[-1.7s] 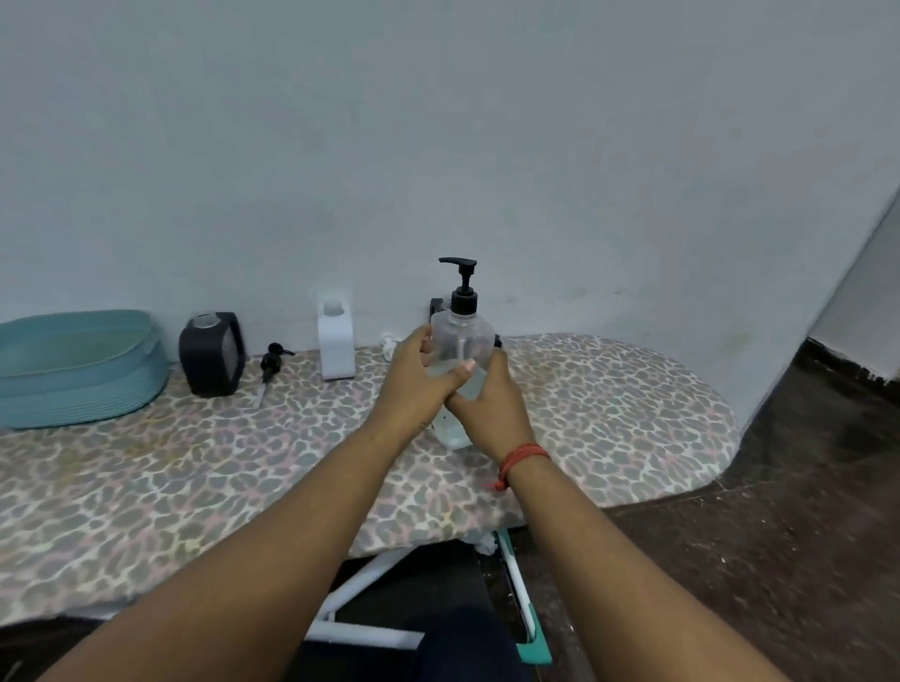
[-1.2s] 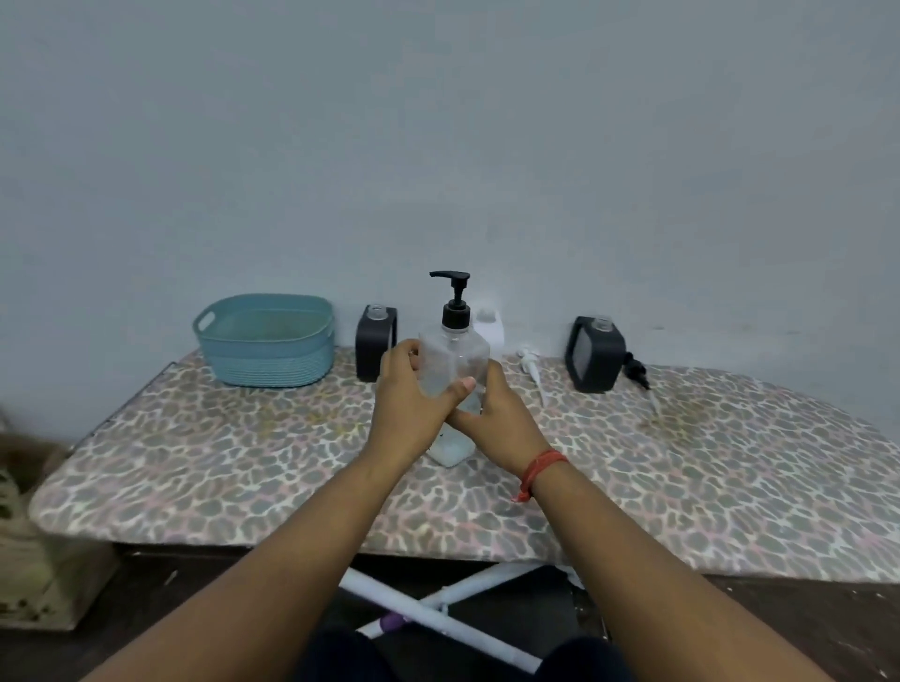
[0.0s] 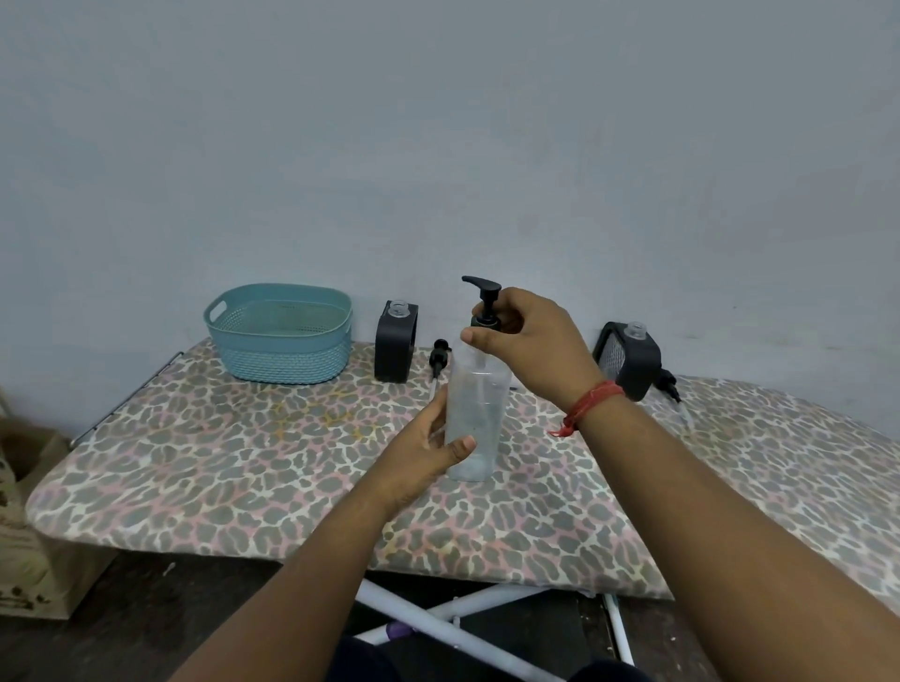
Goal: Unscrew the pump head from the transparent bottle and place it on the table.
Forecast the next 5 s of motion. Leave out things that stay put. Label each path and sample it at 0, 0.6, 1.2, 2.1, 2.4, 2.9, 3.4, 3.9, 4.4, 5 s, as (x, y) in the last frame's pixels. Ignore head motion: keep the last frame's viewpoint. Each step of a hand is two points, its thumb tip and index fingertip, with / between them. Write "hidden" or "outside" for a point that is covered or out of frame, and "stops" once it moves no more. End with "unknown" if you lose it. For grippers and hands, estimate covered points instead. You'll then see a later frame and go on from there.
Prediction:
black pump head with long tube: (487, 312) (489, 317) (489, 318) (488, 315) (489, 313) (486, 317) (484, 312) (544, 245) (736, 153) (709, 389)
right hand: (464, 333)/(475, 319) (472, 337)/(493, 300) (470, 334)/(493, 301) (482, 333)/(501, 300) (472, 333)/(506, 289) (496, 333)/(503, 297) (479, 334)/(496, 295) (543, 261)/(555, 230) (733, 164)/(740, 160) (708, 379)/(701, 384)

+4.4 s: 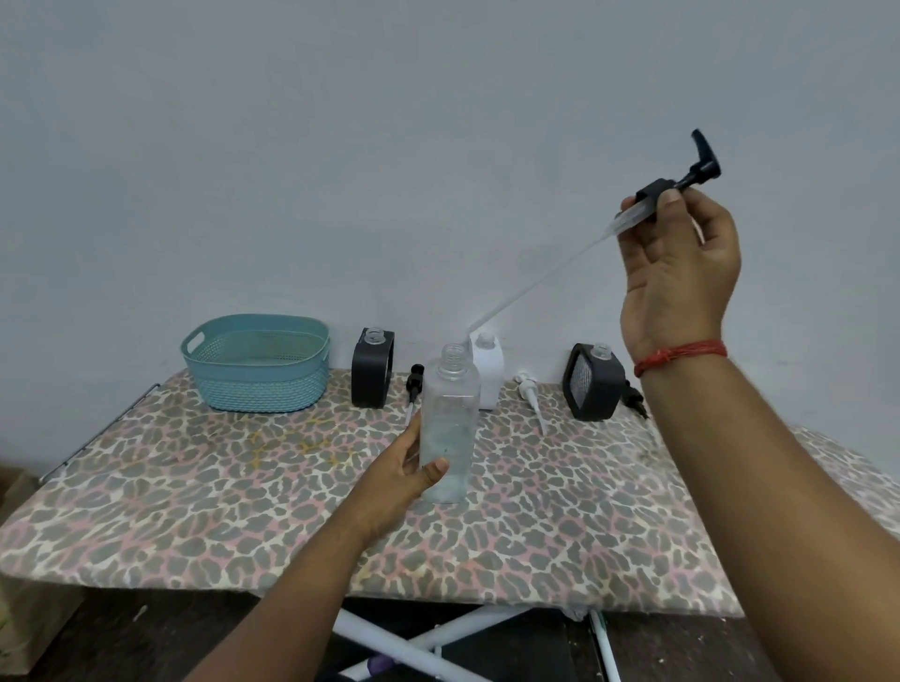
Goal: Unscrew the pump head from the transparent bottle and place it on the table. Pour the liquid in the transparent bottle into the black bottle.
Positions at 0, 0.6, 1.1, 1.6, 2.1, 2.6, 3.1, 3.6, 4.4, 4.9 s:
transparent bottle: (449, 427) (447, 427) (446, 426) (445, 425) (448, 427) (450, 422) (499, 428) (541, 436) stops
black pump head with long tube: (658, 195) (665, 404) (693, 451) (693, 457) stops
left hand: (453, 462)/(434, 414) (453, 456)/(435, 411) (446, 456)/(439, 416) (444, 456)/(433, 413) (449, 461)/(440, 419) (453, 448)/(436, 411) (501, 474)/(464, 417) (515, 469)/(496, 415) (390, 427)/(349, 394) (393, 378)/(353, 351)
right hand: (659, 204)/(666, 200) (666, 395)/(660, 401) (704, 444)/(715, 449) (702, 445)/(711, 456) (650, 410)/(661, 402) (444, 438)/(464, 406) (485, 443)/(503, 403) (545, 468)/(533, 414) (450, 501)/(448, 456) (424, 471)/(427, 413)

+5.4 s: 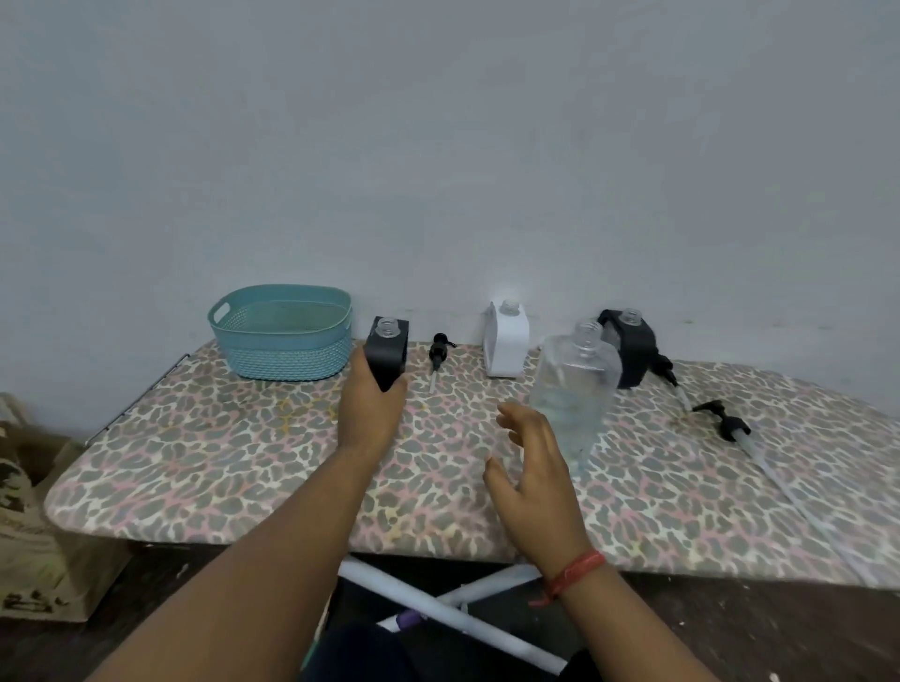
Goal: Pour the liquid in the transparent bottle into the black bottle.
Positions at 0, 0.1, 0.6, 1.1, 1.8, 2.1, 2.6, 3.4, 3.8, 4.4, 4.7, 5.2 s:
transparent bottle: (572, 395) (572, 395) (572, 395) (570, 404) (559, 393) (544, 386) (541, 381) (537, 373) (538, 364) stops
black square bottle: (385, 357) (377, 373) (410, 411) (454, 416) (459, 416) stops
left hand: (404, 373)/(377, 347) (397, 387)/(362, 358) (431, 430)/(402, 396) (476, 437)/(450, 401) (484, 435)/(443, 402) (480, 418)/(434, 389) (477, 419)/(421, 343) (472, 418)/(433, 346) stops
right hand: (492, 457)/(496, 410) (514, 463)/(521, 419) (584, 430)/(626, 387) (548, 436)/(570, 387) (548, 423)/(571, 370) (547, 425)/(566, 364) (558, 417)/(564, 355) (559, 402)/(555, 344) (565, 393)/(556, 336) (571, 386)/(555, 329) stops

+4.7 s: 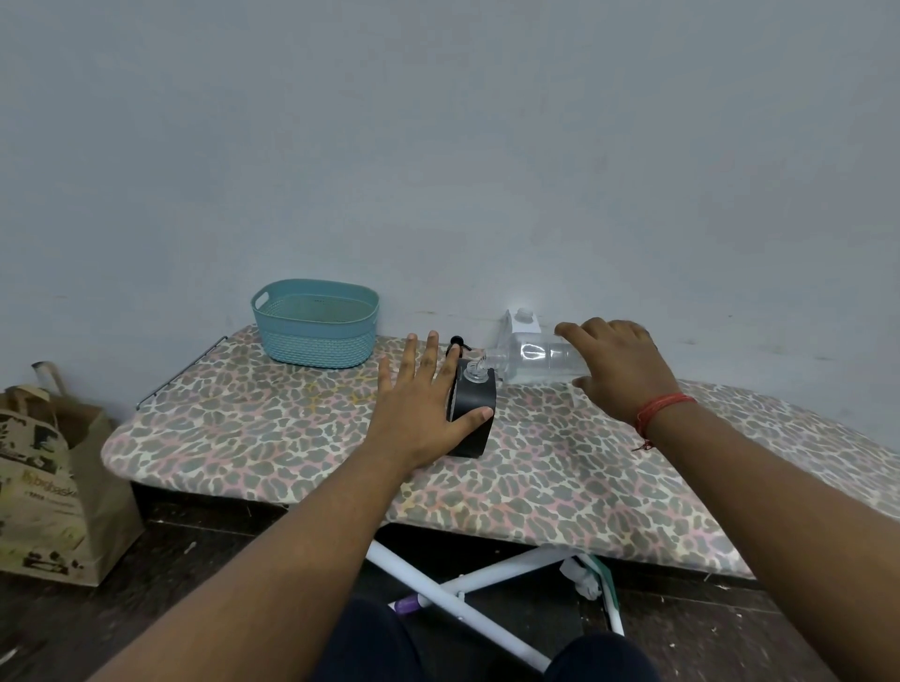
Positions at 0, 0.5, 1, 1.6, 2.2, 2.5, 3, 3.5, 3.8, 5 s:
transparent bottle: (547, 359) (546, 359) (547, 358) (545, 357) (546, 357) (546, 357) (545, 356) (544, 357) (546, 357) (623, 397)
right hand: (576, 384)/(563, 330) (576, 383)/(561, 330) (575, 382)/(560, 330) (577, 381)/(561, 329) (577, 378)/(560, 326) (577, 378)/(560, 327) (577, 377)/(560, 327) (579, 376)/(561, 326) (578, 378)/(560, 326) (582, 414)/(634, 411)

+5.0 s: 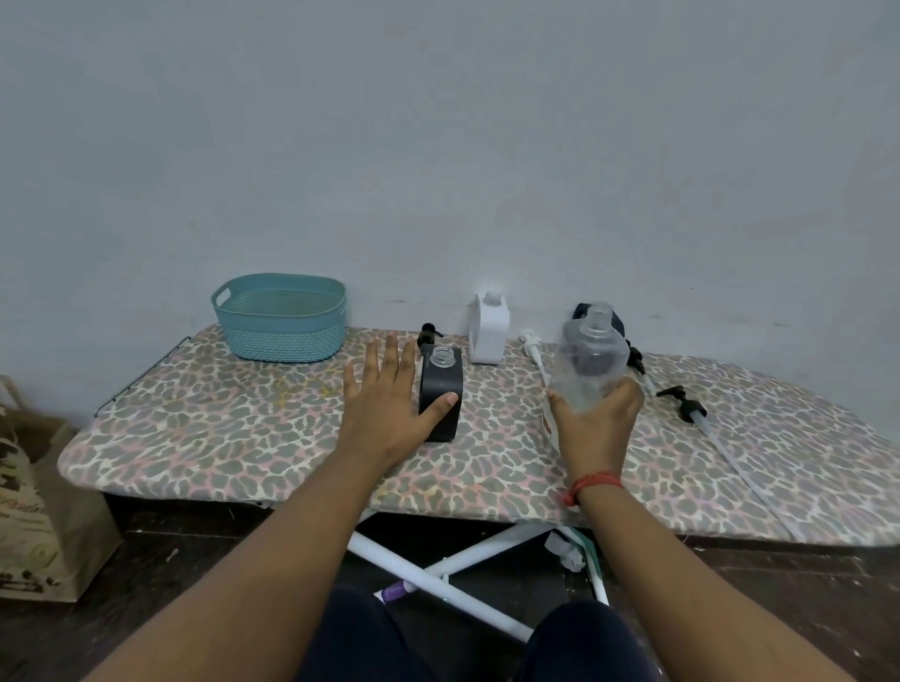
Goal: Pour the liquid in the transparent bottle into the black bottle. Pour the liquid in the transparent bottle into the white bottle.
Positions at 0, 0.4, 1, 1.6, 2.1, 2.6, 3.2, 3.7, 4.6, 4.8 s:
black square bottle: (442, 394) (440, 394) (440, 395) (435, 390) (307, 378) (277, 380) stops
white square bottle: (488, 328) (488, 328) (488, 328) (488, 328) (488, 328) (488, 328) (488, 328) (490, 322) (468, 346) (463, 371)
left hand: (450, 393)/(406, 336) (450, 399)/(405, 342) (442, 409)/(400, 355) (423, 368)/(431, 358) (288, 365)/(305, 352) (254, 365)/(274, 355) (389, 314)/(374, 275) (465, 315)/(451, 314) (452, 345)/(464, 334) (447, 372)/(461, 360)
right hand: (550, 392)/(600, 385) (548, 412)/(609, 389) (542, 451)/(567, 433) (436, 427)/(434, 359) (296, 411)/(297, 354) (268, 420)/(269, 358) (441, 373)/(465, 334) (484, 352)/(507, 327) (455, 365)/(468, 333) (451, 400)/(459, 360)

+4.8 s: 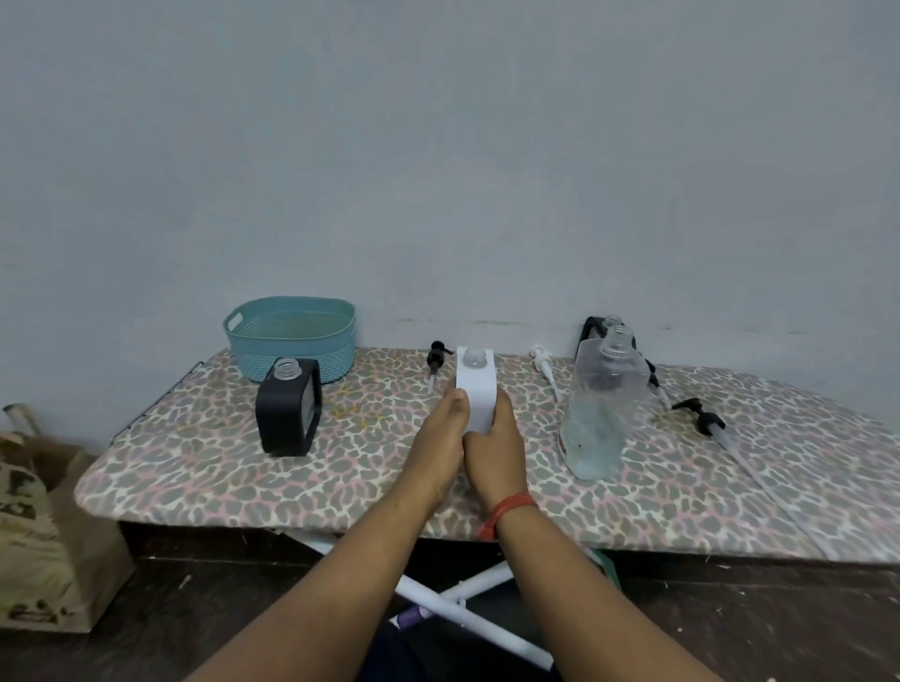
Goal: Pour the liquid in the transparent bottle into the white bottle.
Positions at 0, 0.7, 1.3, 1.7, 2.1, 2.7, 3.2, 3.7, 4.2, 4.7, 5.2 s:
transparent bottle: (603, 402) (603, 402) (605, 401) (589, 389) (556, 384) (554, 374) (554, 365) stops
white square bottle: (475, 389) (479, 412) stops
left hand: (458, 391)/(472, 378) (474, 422)/(458, 395) (500, 435)/(442, 365) (502, 434)/(451, 367) (497, 429)/(444, 362) (492, 433)/(439, 353) (486, 431)/(444, 350) stops
right hand: (464, 419)/(471, 378) (473, 445)/(487, 398) (574, 429)/(637, 400) (568, 421)/(605, 389) (583, 425)/(580, 363) (597, 407)/(572, 350) (604, 386)/(573, 336) (604, 378)/(570, 330) (603, 379)/(570, 327) (610, 372)/(571, 327) (609, 371)/(570, 327)

